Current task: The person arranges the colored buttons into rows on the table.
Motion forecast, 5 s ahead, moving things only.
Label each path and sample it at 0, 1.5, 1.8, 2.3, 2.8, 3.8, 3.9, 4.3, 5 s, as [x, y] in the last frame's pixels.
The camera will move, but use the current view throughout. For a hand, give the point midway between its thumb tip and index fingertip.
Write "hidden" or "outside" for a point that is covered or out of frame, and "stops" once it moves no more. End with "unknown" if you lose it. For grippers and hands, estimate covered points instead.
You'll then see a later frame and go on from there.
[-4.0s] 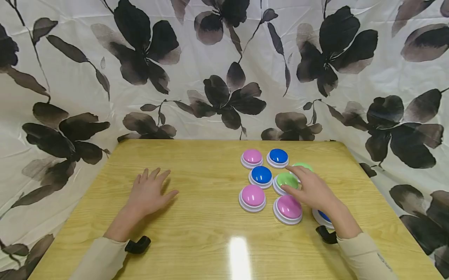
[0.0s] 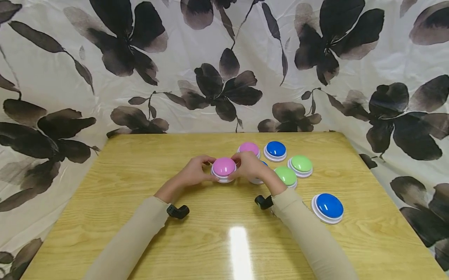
left hand: [212, 170] [220, 166] [220, 166] [219, 165] [220, 169] [256, 197] [260, 197] [267, 199] [267, 203]
right hand: [222, 170] [230, 165] [230, 164] [236, 159] [255, 155] [282, 195] [282, 197] [282, 202] [274, 203]

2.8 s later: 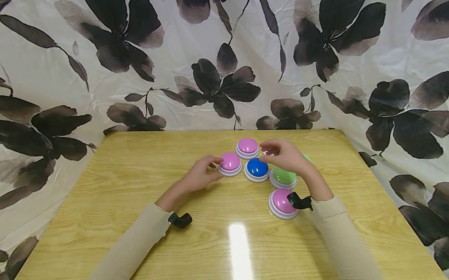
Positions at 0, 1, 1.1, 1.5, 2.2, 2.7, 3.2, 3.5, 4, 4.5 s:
pink button with white base: [283, 203] [283, 203] [283, 203] [284, 204] [275, 202] [260, 203] [236, 195] [222, 188] [205, 171] [199, 160]
left hand: [218, 167] [254, 195] [257, 195] [265, 197] [264, 202] [249, 200] [227, 193] [214, 187] [198, 172] [192, 161]
right hand: [252, 153] [280, 194] [280, 196] [279, 201] [272, 201] [257, 202] [234, 194] [219, 187] [203, 172] [198, 161]

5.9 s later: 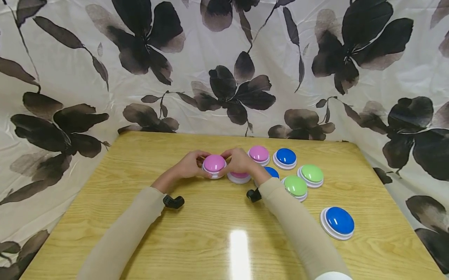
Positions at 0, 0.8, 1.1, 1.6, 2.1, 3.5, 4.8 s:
left hand: [206, 165] [208, 168] [208, 168] [207, 169] [207, 168] [252, 169] [256, 176]
right hand: [211, 166] [214, 168] [214, 168] [217, 160] [237, 153] [270, 171] [265, 177]

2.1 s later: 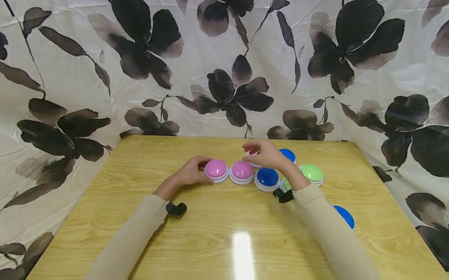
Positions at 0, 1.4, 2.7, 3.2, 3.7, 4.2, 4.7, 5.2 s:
blue button with white base: [267, 179] [267, 179] [267, 179] [268, 176] [259, 171] [234, 164] [210, 162] [195, 162]
left hand: [207, 170] [251, 170] [255, 176] [256, 174] [247, 170] [225, 164] [203, 161] [189, 161]
right hand: [236, 153] [269, 171] [265, 178] [266, 175] [258, 170] [233, 164] [209, 162] [194, 161]

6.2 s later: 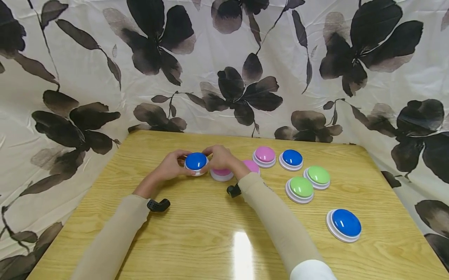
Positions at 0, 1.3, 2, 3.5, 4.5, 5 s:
left hand: [189, 162] [190, 165] [199, 151] [283, 179] [286, 188] [285, 188]
right hand: [194, 162] [198, 160] [234, 152] [296, 181] [293, 189] [291, 188]

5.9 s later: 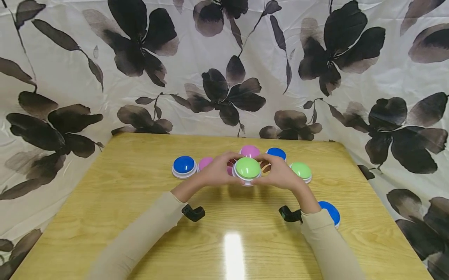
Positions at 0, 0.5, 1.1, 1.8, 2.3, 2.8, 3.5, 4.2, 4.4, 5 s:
green button with white base: [247, 170] [217, 161] [178, 150] [158, 151] [155, 156] [157, 159] [158, 162] stops
left hand: [239, 170] [209, 161] [172, 150] [152, 152] [150, 158] [152, 160] [152, 162] [152, 163] [153, 163] [148, 156]
right hand: [245, 171] [215, 162] [177, 150] [157, 151] [154, 157] [156, 160] [157, 162] [157, 162] [158, 163] [164, 151]

